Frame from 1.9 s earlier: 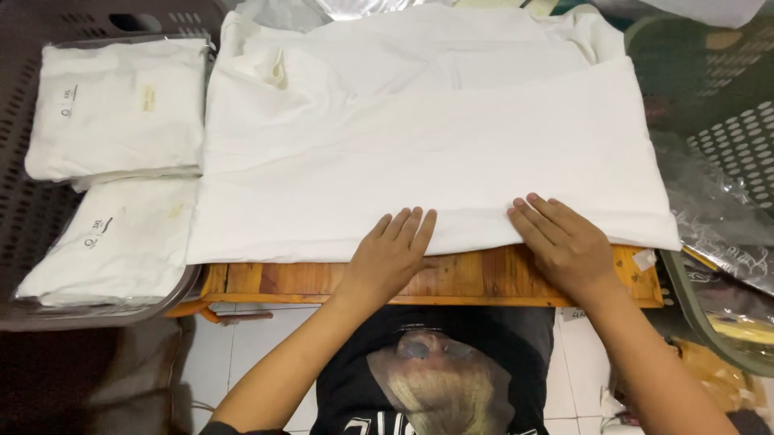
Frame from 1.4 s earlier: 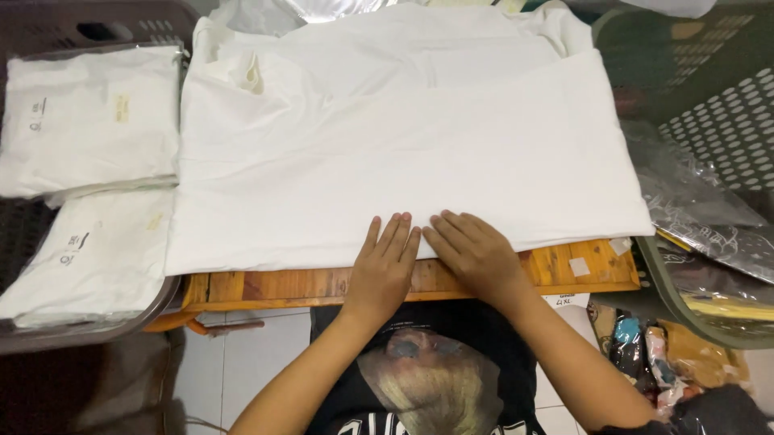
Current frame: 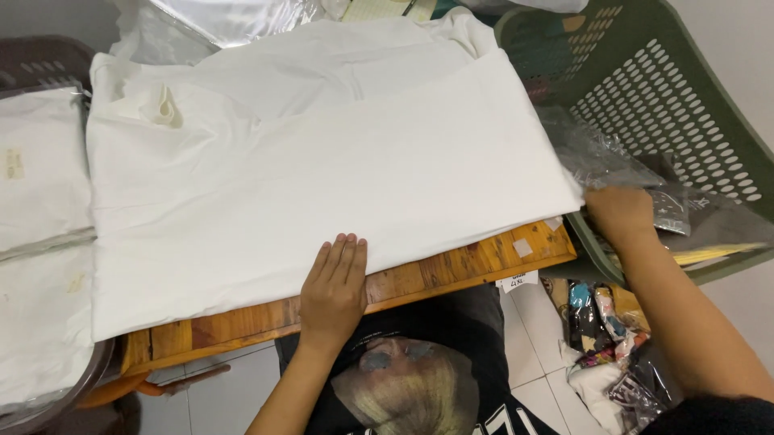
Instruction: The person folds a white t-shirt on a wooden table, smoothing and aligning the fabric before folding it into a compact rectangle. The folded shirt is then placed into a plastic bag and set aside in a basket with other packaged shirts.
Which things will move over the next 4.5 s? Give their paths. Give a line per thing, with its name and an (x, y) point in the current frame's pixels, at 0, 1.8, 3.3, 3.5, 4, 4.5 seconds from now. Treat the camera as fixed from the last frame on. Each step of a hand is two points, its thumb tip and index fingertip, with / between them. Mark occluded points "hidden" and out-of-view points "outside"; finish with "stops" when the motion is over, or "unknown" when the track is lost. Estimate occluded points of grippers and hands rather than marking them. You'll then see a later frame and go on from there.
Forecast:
white t-shirt: (321, 181) (353, 159) (346, 174) (348, 172) (351, 176) (347, 180)
left hand: (354, 263)/(364, 243) (197, 147)/(201, 135) (166, 259)/(192, 244) (204, 287)/(220, 269) (176, 300)/(187, 288) (181, 319)/(210, 297)
right hand: (606, 211)/(601, 217) (476, 107)/(470, 81) (608, 127)/(602, 102) (596, 167)/(596, 172) (638, 168)/(625, 168) (625, 192)/(596, 188)

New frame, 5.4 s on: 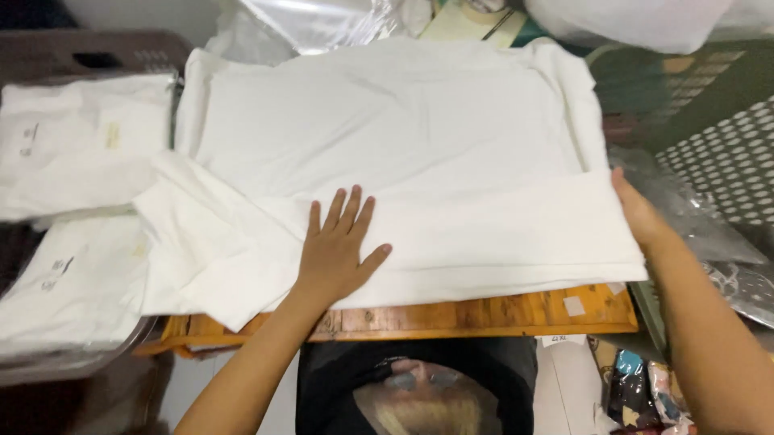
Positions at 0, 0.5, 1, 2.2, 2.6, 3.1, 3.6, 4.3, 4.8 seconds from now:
white t-shirt: (393, 187) (407, 190) (382, 192) (364, 196) (339, 177) (320, 166) (291, 157) (246, 156) (251, 164)
left hand: (390, 246)/(371, 198) (158, 203)/(116, 219) (69, 220)/(65, 249) (125, 213)/(116, 232) (105, 205)/(88, 206) (130, 201)/(145, 226) (152, 216)/(152, 204) (95, 172)/(112, 177) (43, 171)/(104, 211)
right hand: (617, 169)/(578, 196) (550, 196)/(557, 158) (469, 226)/(467, 186) (336, 211)/(330, 194) (271, 201)/(283, 200) (258, 191)/(262, 171) (125, 141)/(131, 132) (94, 104)/(111, 95) (99, 142)/(98, 129)

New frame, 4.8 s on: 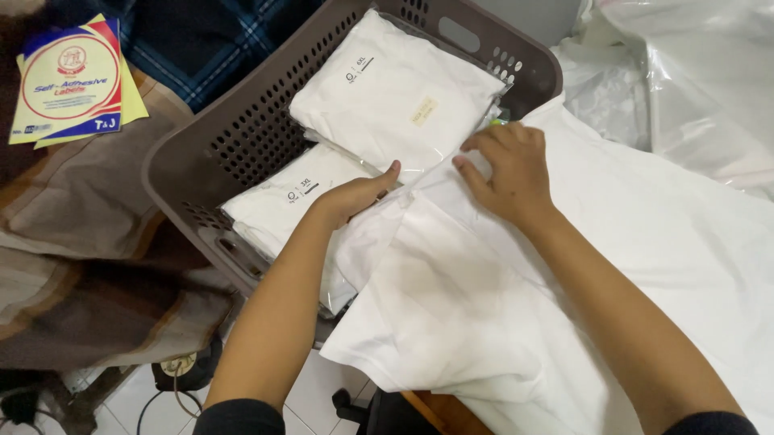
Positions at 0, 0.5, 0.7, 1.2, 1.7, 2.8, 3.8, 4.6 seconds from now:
white t-shirt: (580, 290) (579, 282) (592, 293) (619, 302) (588, 301) (615, 325) (632, 318) (638, 328)
left hand: (401, 156)/(391, 195) (386, 223)/(385, 197) (381, 229)/(375, 207) (430, 211)/(430, 206) (426, 198)/(422, 190) (420, 222)/(418, 234) (490, 255)/(471, 201) (471, 295)/(485, 252)
right hand: (459, 162)/(466, 149) (427, 187)/(439, 185) (498, 188)/(501, 188) (551, 311)/(557, 289) (412, 396)/(435, 366) (585, 315)/(563, 308) (557, 360)/(580, 320) (500, 431)/(495, 356)

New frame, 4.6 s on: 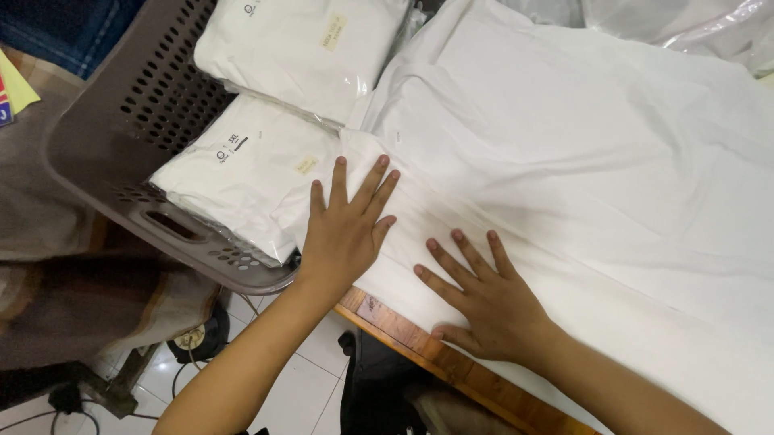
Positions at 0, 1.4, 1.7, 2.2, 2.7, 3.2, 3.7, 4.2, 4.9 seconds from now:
white t-shirt: (568, 217) (599, 232) (597, 221) (599, 226) (657, 240) (686, 186) (686, 186) (686, 186) (678, 214)
left hand: (394, 216)/(396, 169) (491, 266)/(509, 218) (470, 258)/(480, 210) (479, 262)/(486, 213) (551, 98)/(550, 61) (514, 65)/(518, 40) (517, 63)/(519, 37) (521, 64)/(518, 39) outside
right hand: (429, 335)/(416, 268) outside outside outside outside outside outside outside outside

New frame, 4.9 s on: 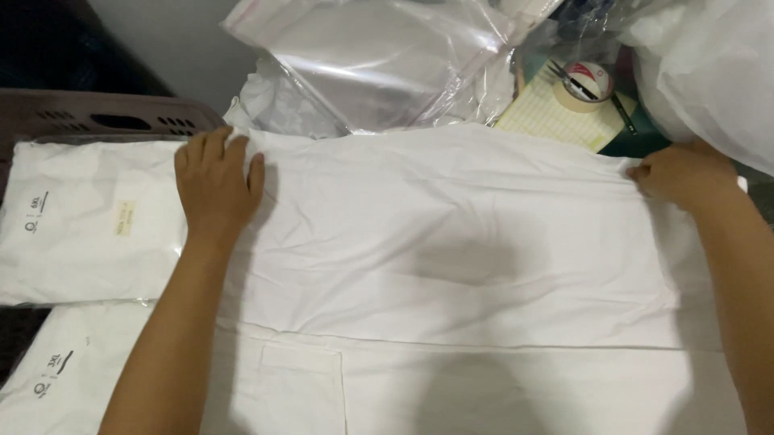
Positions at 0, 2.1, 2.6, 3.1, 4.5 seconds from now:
white t-shirt: (453, 296) hidden hidden (470, 425) (494, 393)

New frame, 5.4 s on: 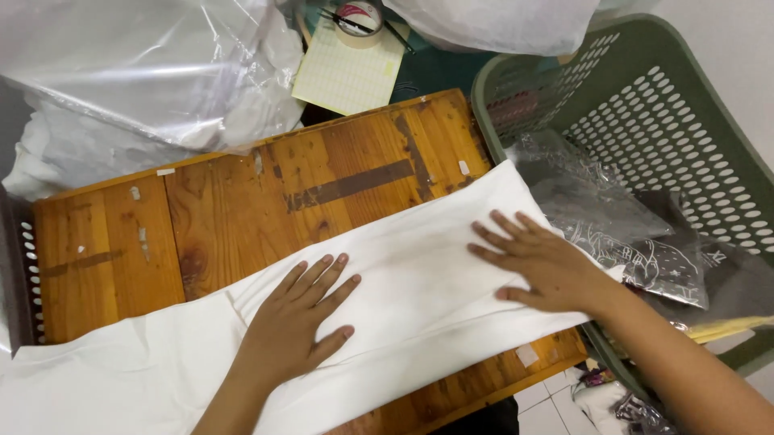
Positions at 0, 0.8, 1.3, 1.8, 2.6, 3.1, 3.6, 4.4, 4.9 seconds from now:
white t-shirt: (327, 326) (326, 321) (306, 334) (291, 350) (263, 374) (274, 327) (277, 276) (332, 318) (334, 332)
left hand: (352, 327)/(359, 276) (352, 323)/(359, 272) (259, 339)/(248, 289) (78, 355)/(103, 330) outside outside outside outside outside
right hand: (493, 298)/(463, 248) (514, 226)/(513, 216) (547, 275)/(537, 263) (555, 300)/(536, 283) (579, 127)/(559, 108) (596, 62)/(601, 95) (620, 24)/(614, 41) (627, 265)/(622, 241) (624, 320)/(605, 280)

